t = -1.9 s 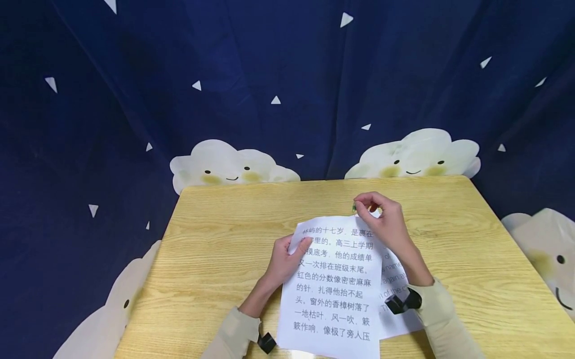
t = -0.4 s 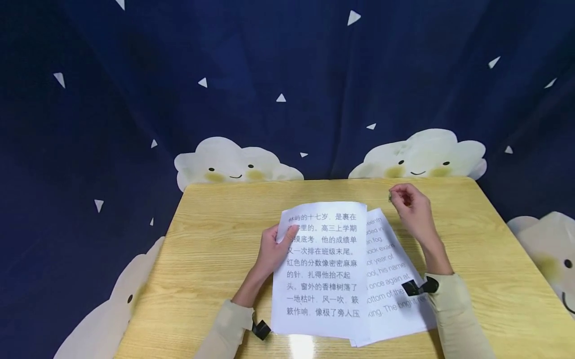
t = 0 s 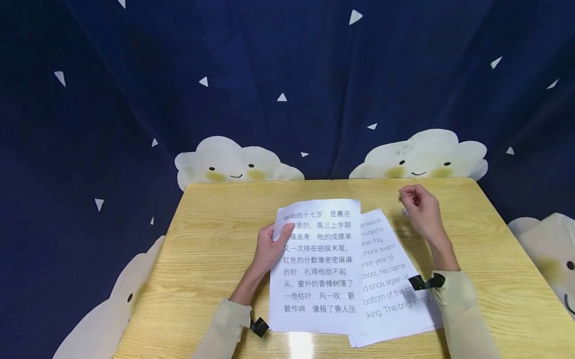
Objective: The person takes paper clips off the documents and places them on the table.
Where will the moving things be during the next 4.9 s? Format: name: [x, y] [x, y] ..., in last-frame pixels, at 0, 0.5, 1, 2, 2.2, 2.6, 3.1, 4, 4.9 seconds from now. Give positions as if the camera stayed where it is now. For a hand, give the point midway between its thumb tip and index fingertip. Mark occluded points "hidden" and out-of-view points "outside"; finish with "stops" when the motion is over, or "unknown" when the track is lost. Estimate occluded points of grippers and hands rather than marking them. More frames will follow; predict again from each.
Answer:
Chinese-text document: [316, 266] [313, 264] [310, 263] [308, 262] [305, 260] [296, 254] [283, 252] [274, 259] [270, 259]
green paper clip: [400, 196] [407, 201] [411, 206] stops
left hand: [298, 227] [294, 225] [292, 223] [289, 223] [287, 222] [277, 219] [264, 218] [256, 219] [311, 233]
right hand: [403, 193] [412, 197] [416, 199] [417, 206] [418, 207] [417, 208] [418, 207] [422, 208] [411, 224]

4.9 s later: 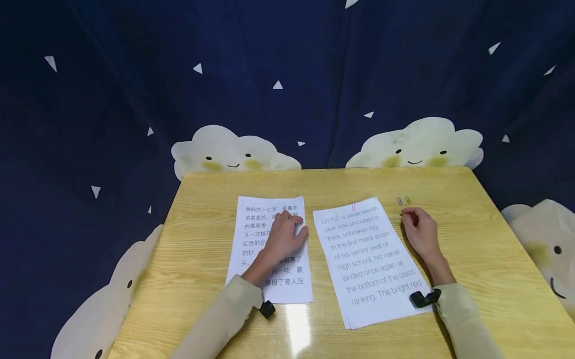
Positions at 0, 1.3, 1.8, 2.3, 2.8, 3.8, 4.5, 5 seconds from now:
English-text document: [371, 261] [373, 261] [353, 253] [342, 248] [334, 253] [334, 267] stops
yellow paper clip: [338, 212] [339, 208] [324, 201] [314, 194] [315, 198] [325, 205] [328, 206] [330, 207]
pink paper clip: [354, 206] [357, 204] [348, 192] [339, 185] [341, 191] hidden hidden hidden
left hand: [307, 223] [340, 215] [323, 205] [313, 202] [312, 202] [321, 210] [323, 213] [325, 213]
right hand: [406, 213] [394, 217] [392, 197] [377, 182] [366, 180] [330, 202] [332, 206] [336, 206]

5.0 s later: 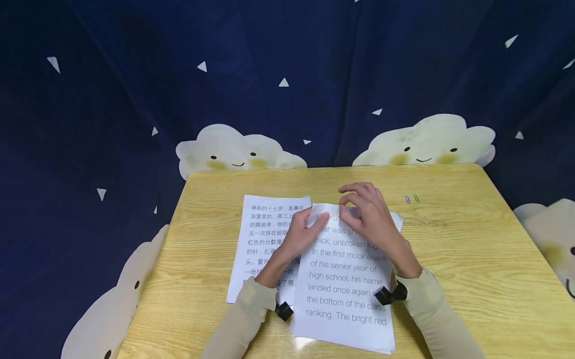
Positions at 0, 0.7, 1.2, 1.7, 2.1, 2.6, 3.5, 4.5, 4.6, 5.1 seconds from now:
yellow paper clip: [339, 208] [335, 205] [336, 204] [336, 204] [336, 203] [341, 204] [341, 203] [371, 194] [373, 194] [385, 192]
right hand: [344, 207] [341, 202] [340, 201] [341, 202] [340, 202] [346, 200] [346, 198] [374, 193] [376, 193] [390, 191]

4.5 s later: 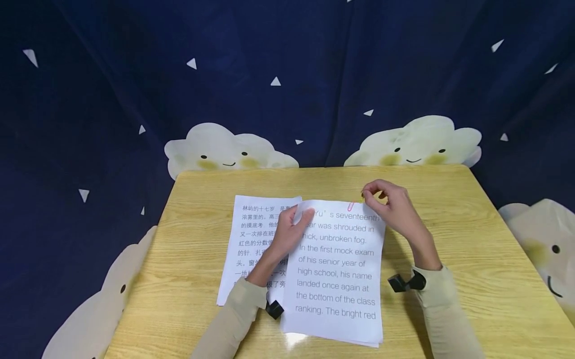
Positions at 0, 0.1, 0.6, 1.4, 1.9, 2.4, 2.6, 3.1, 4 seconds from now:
yellow paper clip: [363, 194] [364, 195] [377, 192] [397, 200] [406, 202] [403, 209] [405, 210] [409, 209] [411, 208]
right hand: [366, 193] [368, 193] [381, 192] [399, 199] [408, 197] [407, 207] [408, 208] [412, 207] [414, 207]

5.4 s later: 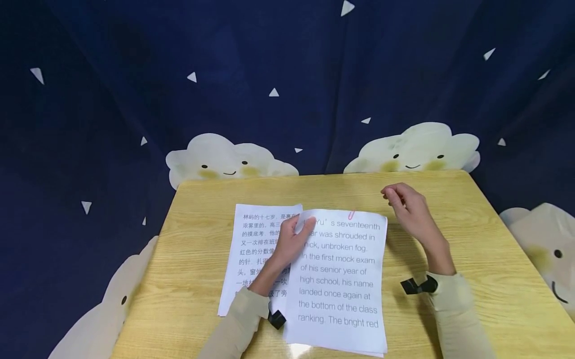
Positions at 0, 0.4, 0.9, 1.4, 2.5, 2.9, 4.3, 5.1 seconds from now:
right hand: [388, 192] [367, 204] [356, 214] [357, 214] [358, 212] stops

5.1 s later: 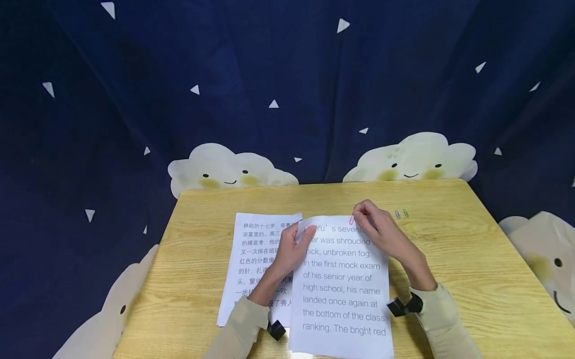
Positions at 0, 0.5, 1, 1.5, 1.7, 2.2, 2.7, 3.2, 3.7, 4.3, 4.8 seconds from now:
pink paper clip: [351, 219] [351, 217] [362, 212] [372, 209] [376, 210] [390, 211] [396, 220] [396, 224] [400, 227] stops
right hand: [356, 216] [356, 215] [366, 209] [376, 207] [380, 207] [393, 208] [397, 214] [400, 220] [402, 225] stops

